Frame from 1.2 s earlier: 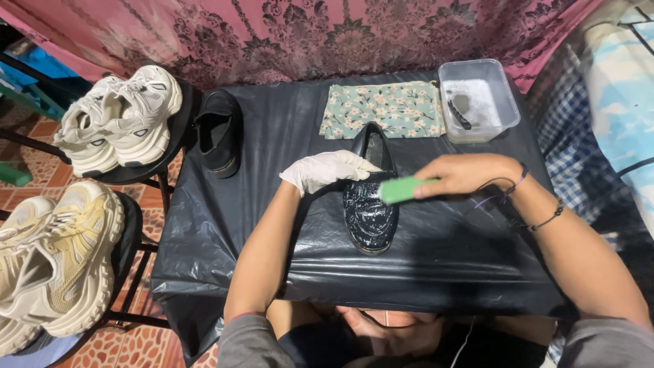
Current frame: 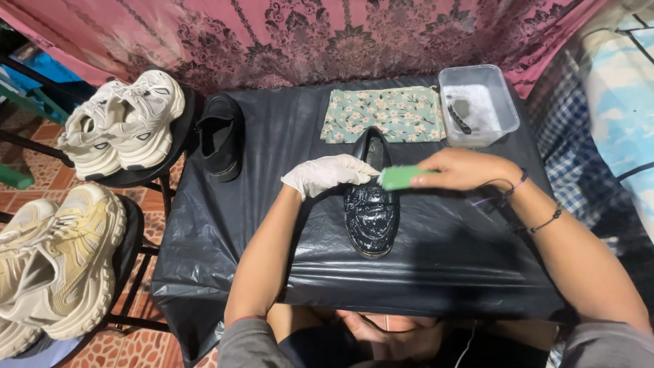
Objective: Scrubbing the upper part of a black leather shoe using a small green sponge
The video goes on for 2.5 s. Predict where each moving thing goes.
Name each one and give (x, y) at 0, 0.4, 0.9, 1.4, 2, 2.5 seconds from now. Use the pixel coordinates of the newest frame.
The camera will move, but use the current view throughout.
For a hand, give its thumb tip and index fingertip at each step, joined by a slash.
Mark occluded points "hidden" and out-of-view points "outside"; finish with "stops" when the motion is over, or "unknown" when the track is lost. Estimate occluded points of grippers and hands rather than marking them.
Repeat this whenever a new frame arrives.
small green scrubbing brush: (403, 178) (386, 190) (383, 183) (364, 189) (375, 187) (368, 186)
left hand: (370, 181)/(383, 176) (367, 179)/(382, 176) (358, 169)/(368, 167) (376, 161)/(376, 175) (382, 154)/(380, 176) (385, 157)/(375, 180)
right hand: (415, 184)/(409, 187) (399, 190)/(404, 198) (388, 195)/(410, 189) (375, 200)/(371, 184) (385, 200)/(382, 187) (383, 199)/(376, 190)

